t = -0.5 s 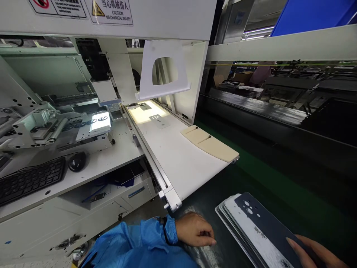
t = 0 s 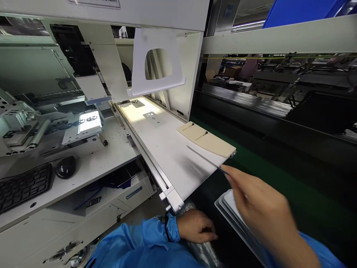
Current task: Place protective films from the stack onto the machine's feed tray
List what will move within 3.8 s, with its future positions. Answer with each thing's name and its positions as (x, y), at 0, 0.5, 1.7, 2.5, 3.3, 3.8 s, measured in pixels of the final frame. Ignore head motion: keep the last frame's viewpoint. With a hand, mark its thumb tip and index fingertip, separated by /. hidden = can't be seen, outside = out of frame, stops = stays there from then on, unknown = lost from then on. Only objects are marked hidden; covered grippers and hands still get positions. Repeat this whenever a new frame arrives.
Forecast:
phone-shaped film with camera cutouts: (208, 161) (179, 147) (182, 140) stops
phone-shaped film with camera cutouts: hidden hidden (255, 214) (255, 214) (255, 214) (266, 221)
right hand: (232, 178)/(221, 167) (171, 168)/(178, 154) (208, 194)/(203, 183) (245, 223)/(242, 209) (250, 226)/(245, 212) (274, 225)/(269, 219)

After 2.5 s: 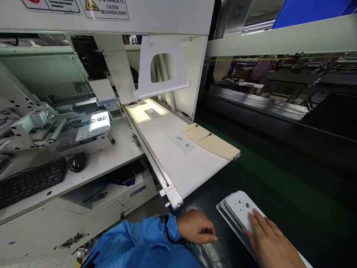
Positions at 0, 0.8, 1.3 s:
phone-shaped film with camera cutouts: (257, 220) (257, 220) (269, 227)
right hand: (247, 227)/(245, 214) (253, 232)/(248, 217) (277, 231)/(271, 225)

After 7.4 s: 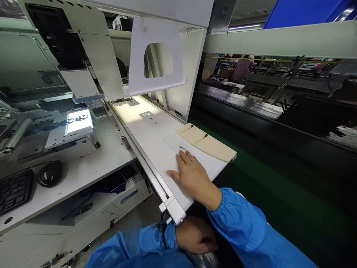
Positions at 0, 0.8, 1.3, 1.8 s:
right hand: (166, 169)/(176, 154) (193, 196)/(190, 180) (256, 237)/(251, 218) (248, 233)/(245, 217)

